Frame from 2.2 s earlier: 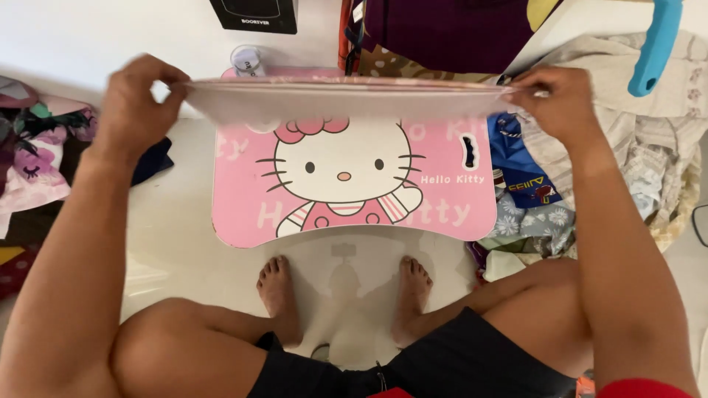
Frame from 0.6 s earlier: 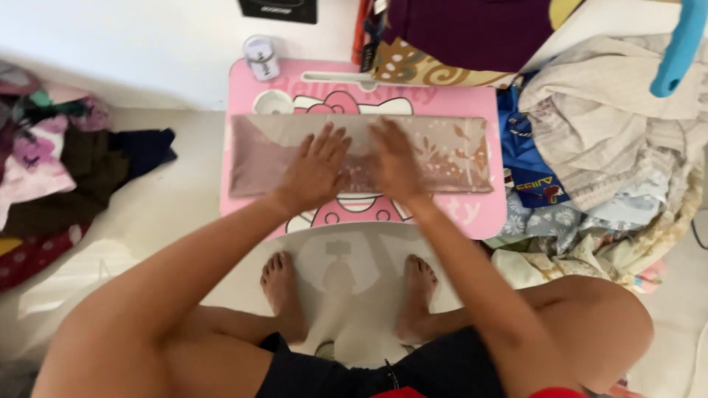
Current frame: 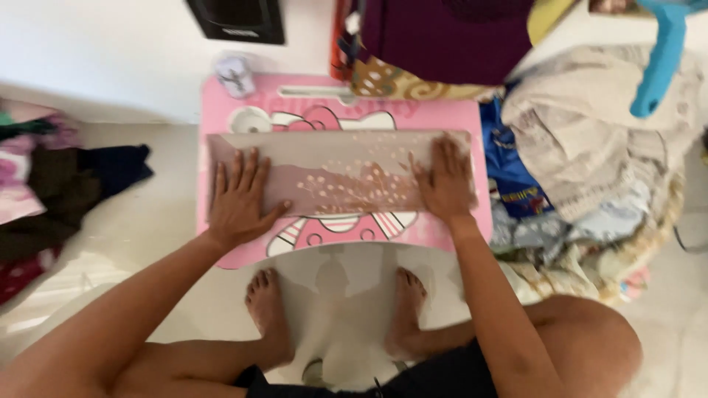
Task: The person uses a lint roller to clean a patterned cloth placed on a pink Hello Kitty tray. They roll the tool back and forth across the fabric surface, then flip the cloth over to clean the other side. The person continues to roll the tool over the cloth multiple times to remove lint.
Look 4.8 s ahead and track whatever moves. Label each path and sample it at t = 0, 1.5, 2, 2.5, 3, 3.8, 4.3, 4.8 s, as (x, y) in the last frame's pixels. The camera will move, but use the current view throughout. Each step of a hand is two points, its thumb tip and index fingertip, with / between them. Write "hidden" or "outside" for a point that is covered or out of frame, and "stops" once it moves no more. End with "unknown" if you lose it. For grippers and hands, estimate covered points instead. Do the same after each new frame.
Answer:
blue-handled lint roller: (673, 18) (673, 18) (675, 30) (537, 106) (406, 192) (429, 168) (305, 192) (212, 197)
left hand: (288, 206)/(265, 159) (245, 197)/(222, 157) (377, 231)/(358, 192) (372, 226)/(350, 195) (362, 222)/(343, 195) (369, 297)/(382, 255) (365, 286)/(381, 239) (355, 249)/(359, 202)
right hand: (415, 169)/(433, 143) (694, 115)/(688, 106) (645, 73)/(671, 49) (554, 143)/(564, 107) (425, 202)/(412, 184) (456, 186)/(442, 159) (336, 198)/(316, 182) (249, 199)/(223, 188)

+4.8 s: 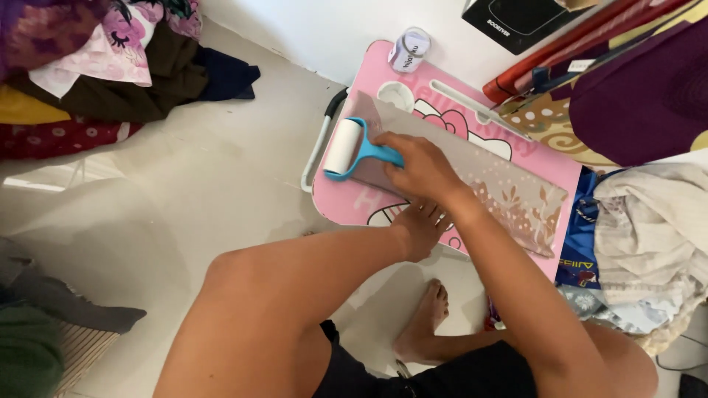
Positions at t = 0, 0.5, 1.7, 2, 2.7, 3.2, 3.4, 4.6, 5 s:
blue-handled lint roller: (363, 150) (416, 134) (360, 137) (425, 129) (515, 179) (515, 216) (550, 227) (564, 207) (505, 222)
left hand: (426, 252)/(450, 212) (433, 250)/(455, 211) (429, 251)/(456, 212) (424, 252)/(451, 213) (383, 191)/(389, 154) (383, 181)/(377, 141) (380, 181)/(373, 140) (409, 177)/(403, 146) (394, 180)/(397, 142)
right hand: (391, 167)/(373, 146) (436, 153)/(428, 130) (383, 153)/(369, 131) (447, 148)/(437, 123) (534, 198)/(529, 175) (526, 230)/(519, 210) (569, 244)/(560, 225) (587, 229)/(580, 207) (515, 233)/(509, 216)

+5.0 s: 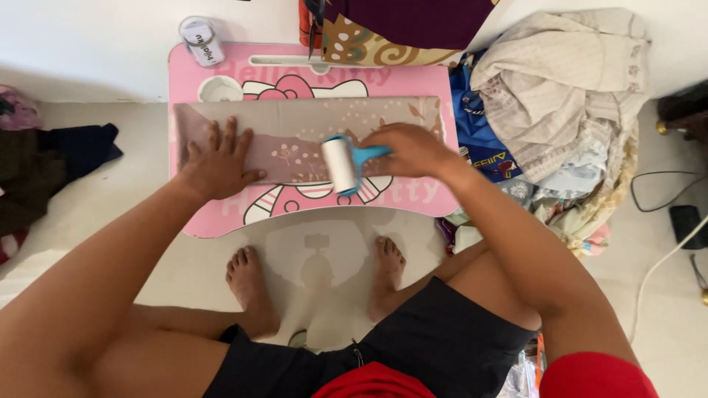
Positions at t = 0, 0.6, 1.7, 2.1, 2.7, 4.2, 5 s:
blue-handled lint roller: (357, 158) (459, 131) (396, 107) (282, 114) (317, 109) (173, 162) (194, 169)
left hand: (259, 169)/(247, 131) (295, 178)/(292, 136) (317, 243)/(332, 202) (308, 233)/(321, 193) (301, 238)/(314, 198) (311, 242)/(326, 205) (329, 256)/(352, 222)
right hand: (373, 164)/(363, 150) (481, 140)/(471, 122) (423, 117)/(408, 99) (311, 122)/(291, 105) (344, 112)/(329, 96) (206, 167)/(181, 151) (226, 176)/(202, 160)

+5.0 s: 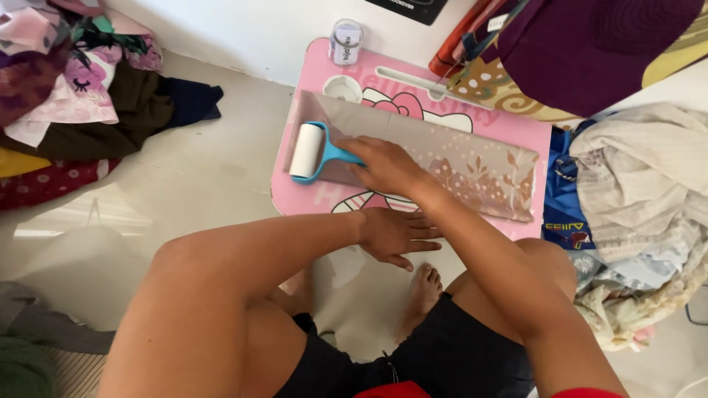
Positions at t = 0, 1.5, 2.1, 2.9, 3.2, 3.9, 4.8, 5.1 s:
blue-handled lint roller: (327, 153) (483, 136) (567, 170) (338, 118) (328, 111) (330, 143) (342, 123) (351, 185)
left hand: (409, 269)/(440, 245) (385, 240)/(432, 208) (389, 231)/(428, 210) (379, 236)/(420, 213) (381, 236)/(424, 213) (387, 275)/(374, 264) (305, 164)/(307, 128) (307, 172)/(310, 128)
right hand: (352, 168)/(336, 147) (502, 152)/(494, 133) (589, 186)/(584, 166) (362, 136)/(351, 112) (352, 129)/(340, 105) (351, 166)/(339, 134) (340, 151)/(345, 128) (353, 210)/(356, 188)

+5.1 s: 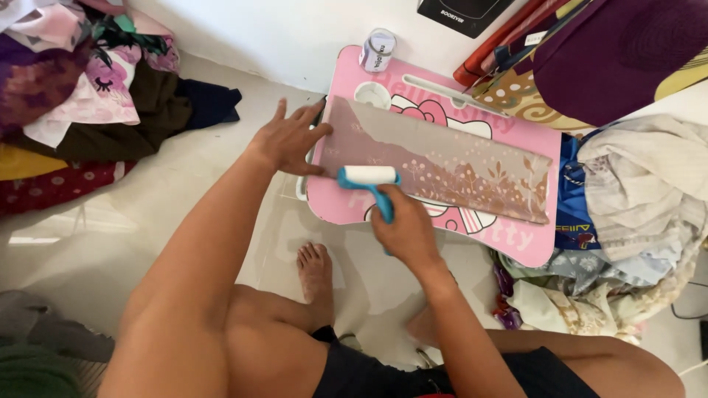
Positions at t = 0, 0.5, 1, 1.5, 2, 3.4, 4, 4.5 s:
blue-handled lint roller: (373, 188) (398, 136) (424, 158) (431, 200) (453, 151) (503, 169) (534, 167) (552, 183)
left hand: (323, 174)/(327, 131) (347, 171)/(351, 127) (342, 172)/(351, 123) (345, 166)/(345, 126) (339, 167)/(346, 127) (341, 166)/(350, 127) stops
right hand: (375, 213)/(377, 191) (394, 163)/(400, 142) (422, 173)/(429, 162) (437, 222)/(439, 202) (453, 172)/(457, 155) (503, 186)/(507, 172) (536, 184)/(539, 171) (555, 198)/(557, 188)

